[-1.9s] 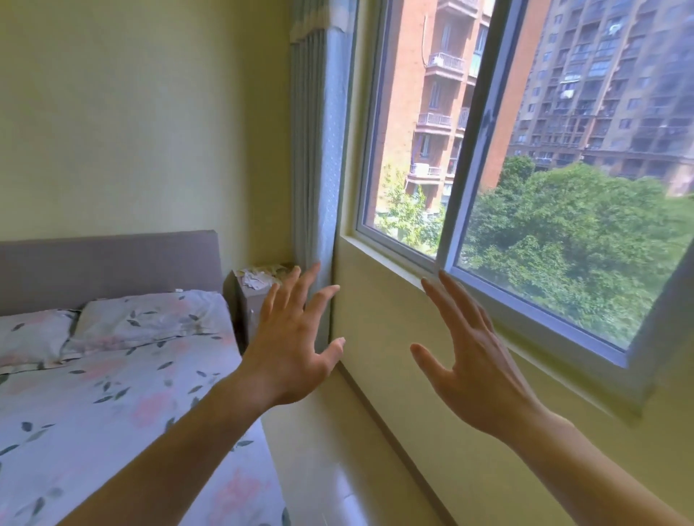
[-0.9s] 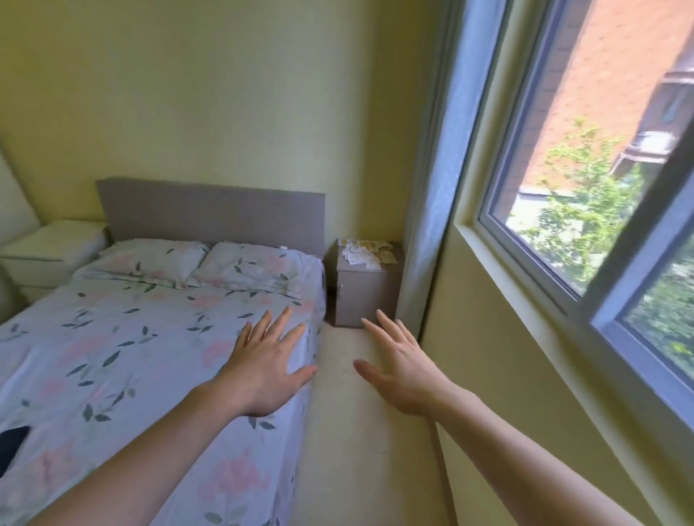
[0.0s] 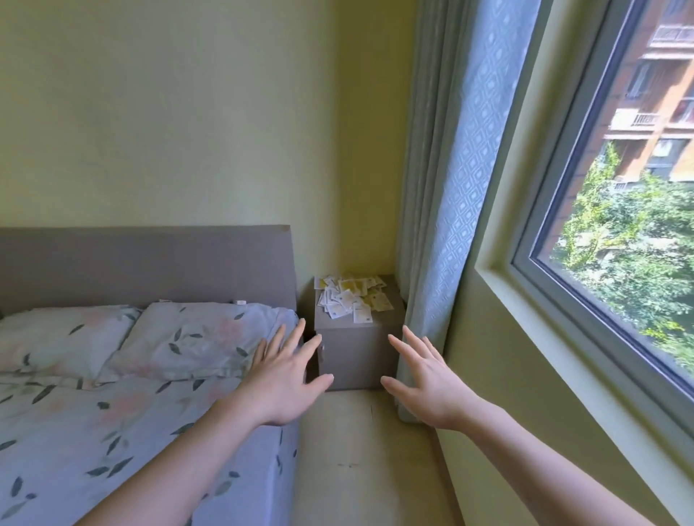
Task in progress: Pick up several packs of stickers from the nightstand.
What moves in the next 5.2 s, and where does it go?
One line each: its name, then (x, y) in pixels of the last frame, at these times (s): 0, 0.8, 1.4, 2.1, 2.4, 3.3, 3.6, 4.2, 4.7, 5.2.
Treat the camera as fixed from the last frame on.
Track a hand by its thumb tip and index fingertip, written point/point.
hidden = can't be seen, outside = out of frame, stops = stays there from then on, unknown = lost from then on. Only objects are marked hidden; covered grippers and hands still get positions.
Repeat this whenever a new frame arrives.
clear sticker pack with printed label: (362, 313) (362, 313) (362, 313) (361, 313) (362, 318) (383, 313) (384, 309) (382, 290) (364, 272) (341, 274)
clear sticker pack with printed label: (380, 302) (380, 302) (380, 302) (380, 302) (380, 302) (380, 302) (375, 299) (371, 280) (353, 270) (332, 273)
clear sticker pack with printed label: hidden (347, 296) (347, 296) (347, 294) (349, 302) (349, 297) (345, 293) (343, 281) (328, 268) (314, 279)
left hand: (332, 369)/(320, 328) (314, 272)/(306, 263) (343, 270)/(336, 270) (342, 292)/(340, 286) (345, 300)/(343, 292) (344, 287)/(342, 289) (342, 284)/(343, 284) (339, 274)/(341, 273) (327, 264)/(328, 261) (308, 274)/(309, 271)
right hand: (384, 375)/(392, 332) (349, 273)/(354, 261) (367, 268)/(371, 265) (363, 303)/(366, 298) (357, 309)/(367, 302) (376, 306)/(384, 302) (378, 302)/(384, 300) (376, 282)/(377, 280) (361, 262)/(360, 263) (342, 263)/(339, 261)

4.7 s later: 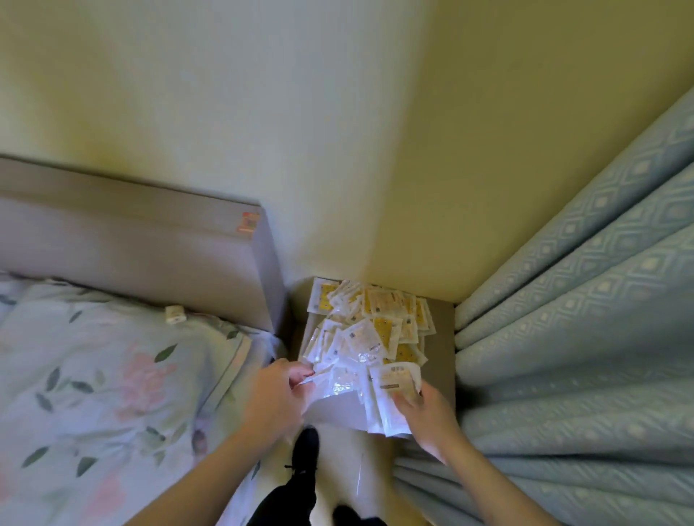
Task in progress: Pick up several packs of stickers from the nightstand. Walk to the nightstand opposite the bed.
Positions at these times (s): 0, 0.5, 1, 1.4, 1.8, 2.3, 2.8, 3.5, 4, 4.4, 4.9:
clear sticker pack with printed label: (397, 393) (329, 470) outside hidden hidden hidden hidden hidden hidden hidden hidden
clear sticker pack with printed label: (371, 399) (298, 490) outside hidden hidden hidden hidden hidden hidden hidden hidden
clear sticker pack with printed label: (314, 385) outside outside hidden hidden hidden hidden hidden hidden hidden hidden
left hand: (309, 389)/(313, 382) outside unknown
right hand: (395, 395)/(393, 389) (332, 480)/(325, 470) outside unknown

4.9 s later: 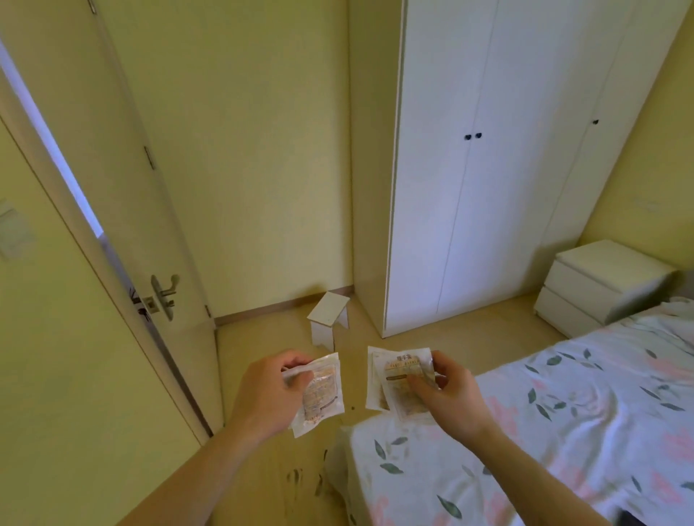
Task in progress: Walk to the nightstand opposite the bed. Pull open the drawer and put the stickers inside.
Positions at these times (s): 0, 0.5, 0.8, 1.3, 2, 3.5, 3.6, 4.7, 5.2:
clear sticker pack with printed label: (407, 382) (335, 288) (355, 266) (411, 237) (468, 213) (612, 236) (613, 243) (614, 276) (614, 276)
clear sticker pack with printed label: (376, 380) (317, 284) (340, 260) (399, 229) (458, 204) (602, 223) (602, 230) (607, 255) (607, 255)
clear sticker pack with printed label: (319, 393) (271, 284) (304, 260) (368, 220) (436, 211) (574, 229) (576, 235) (587, 261) (587, 261)
left hand: (311, 370)/(315, 362) (266, 271)/(271, 268) (300, 245)/(303, 244) (368, 206)/(369, 207) (439, 198)/(439, 197) (575, 217)/(576, 217) (577, 223)/(578, 224) (554, 260)/(557, 260) (549, 263)/(551, 263)
right hand: (411, 372)/(407, 360) (334, 276)/(332, 272) (356, 255)/(354, 250) (411, 228)/(412, 224) (468, 206)/(470, 202) (617, 229)/(620, 228) (619, 236)/(621, 236) (612, 292)/(620, 295) (606, 295)/(613, 300)

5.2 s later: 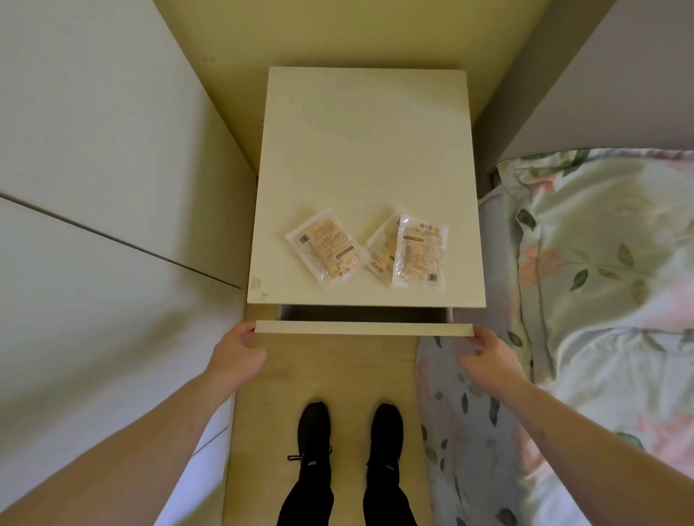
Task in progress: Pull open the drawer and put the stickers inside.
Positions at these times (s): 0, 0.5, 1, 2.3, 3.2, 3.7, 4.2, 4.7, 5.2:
clear sticker pack with printed label: (420, 253) (420, 253) (420, 250) (423, 358) (375, 389) (369, 377) stops
clear sticker pack with printed label: (383, 248) (383, 248) (383, 248) (383, 248) (383, 248) (383, 248) (394, 260) (395, 392) (376, 395)
clear sticker pack with printed label: (329, 247) (329, 247) (333, 245) (355, 327) (331, 378) (324, 360) stops
yellow patterned sticker pack: hidden hidden hidden (320, 249) (320, 249) (320, 249) (321, 257) (330, 388) (329, 387)
white nightstand drawer: (364, 325) (367, 386) (362, 422) stops
left hand: (265, 354)/(264, 322) (254, 438)/(263, 421) (337, 263)/(325, 232) (352, 330)/(346, 326) (319, 388)/(325, 364) (319, 262)/(309, 248) (333, 264)/(293, 248) (320, 379)/(327, 370) (316, 396)/(320, 366)
right hand: (465, 352)/(469, 328) (476, 445)/(474, 439) (435, 263)/(453, 238) (424, 358)/(428, 342) (384, 402)/(399, 374) (404, 278)/(402, 259) (386, 258)/(420, 246) (404, 380)/(398, 383) (386, 398)/(380, 374)

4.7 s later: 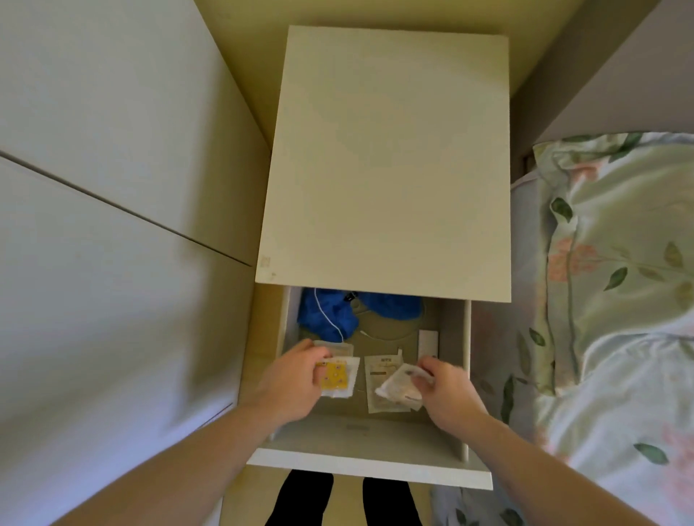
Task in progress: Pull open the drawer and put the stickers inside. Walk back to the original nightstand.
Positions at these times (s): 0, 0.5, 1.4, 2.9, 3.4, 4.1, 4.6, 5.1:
clear sticker pack with printed label: (404, 386) (383, 386) outside hidden hidden hidden hidden hidden
yellow patterned sticker pack: (336, 376) (335, 374) (376, 506) hidden hidden hidden hidden hidden
left hand: (327, 366)/(334, 358) (322, 382)/(327, 352) outside/(401, 463) unknown
right hand: (415, 374)/(409, 377) (394, 389)/(388, 364) outside/(548, 490) unknown

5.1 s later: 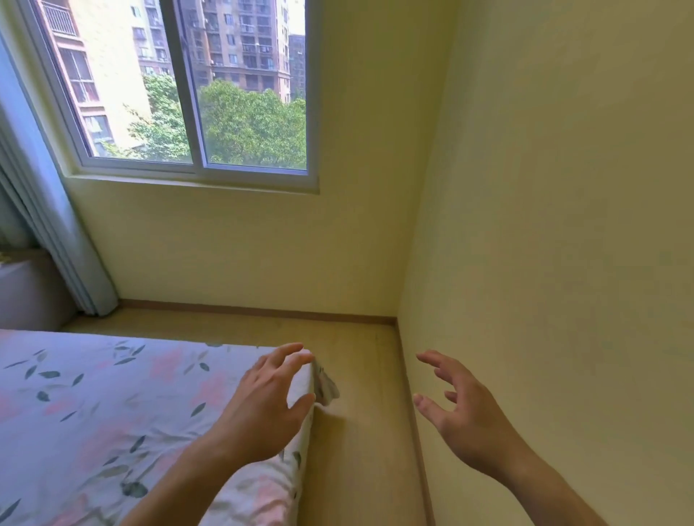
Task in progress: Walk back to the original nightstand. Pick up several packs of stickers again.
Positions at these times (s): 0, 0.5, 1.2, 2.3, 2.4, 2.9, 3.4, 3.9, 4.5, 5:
left hand: (314, 390)/(316, 349) (318, 271)/(312, 252) (282, 221)/(274, 211) (188, 191)/(176, 186) (171, 189)/(158, 183) (109, 173)/(96, 168) (50, 175)/(35, 171) outside outside outside
right hand: (414, 395)/(417, 352) (376, 256)/(373, 237) (325, 200)/(320, 189) (206, 175)/(194, 168) (191, 174)/(179, 167) (133, 167)/(122, 160) (70, 166)/(56, 160) (18, 177)/(4, 173) outside outside

